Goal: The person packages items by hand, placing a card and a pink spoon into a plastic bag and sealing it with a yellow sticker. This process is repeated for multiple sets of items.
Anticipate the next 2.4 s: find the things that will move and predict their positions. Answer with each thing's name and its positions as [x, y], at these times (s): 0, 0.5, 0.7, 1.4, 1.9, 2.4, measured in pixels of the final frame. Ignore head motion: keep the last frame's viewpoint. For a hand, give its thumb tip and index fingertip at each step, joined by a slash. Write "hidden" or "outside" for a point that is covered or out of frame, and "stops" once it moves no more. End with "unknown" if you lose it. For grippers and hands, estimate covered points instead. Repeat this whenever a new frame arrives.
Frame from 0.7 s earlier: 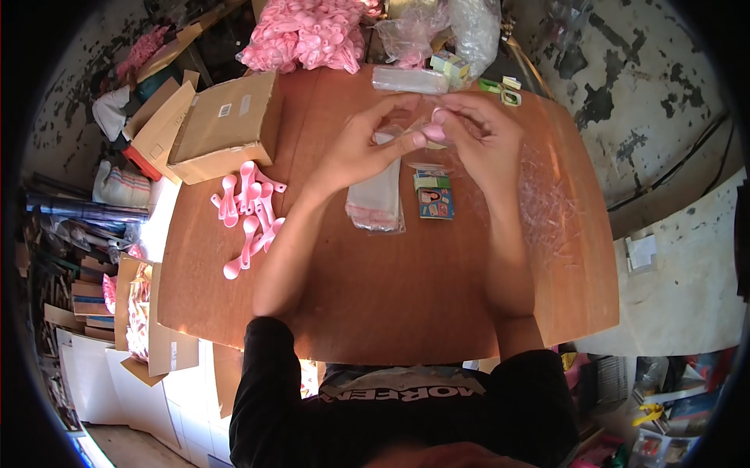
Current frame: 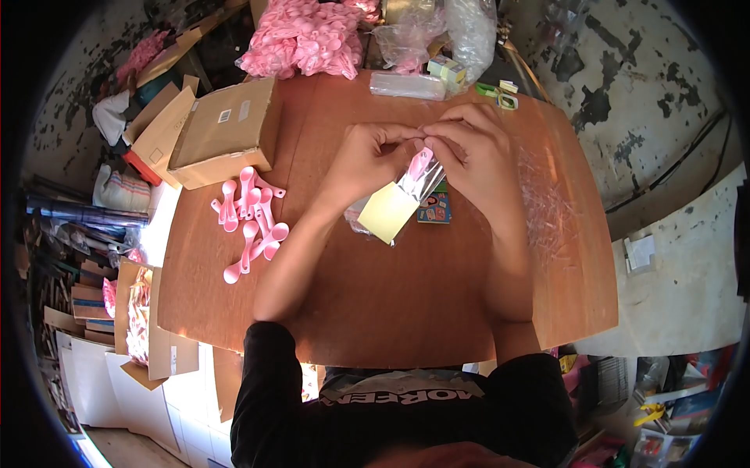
clear plastic bag with pink spoon and card: [403, 194] [395, 199] [408, 178] [405, 174] [411, 250] [411, 250]
left hand: [417, 146]/[422, 141] [417, 164]/[427, 154] [405, 135]/[415, 123] [407, 130]/[413, 125] [411, 147]/[404, 107] [420, 154]/[420, 126]
right hand: [437, 140]/[434, 130] [446, 149]/[443, 146] [517, 127]/[510, 125] [424, 136]/[422, 122] [439, 147]/[437, 141] [462, 284]/[458, 275]

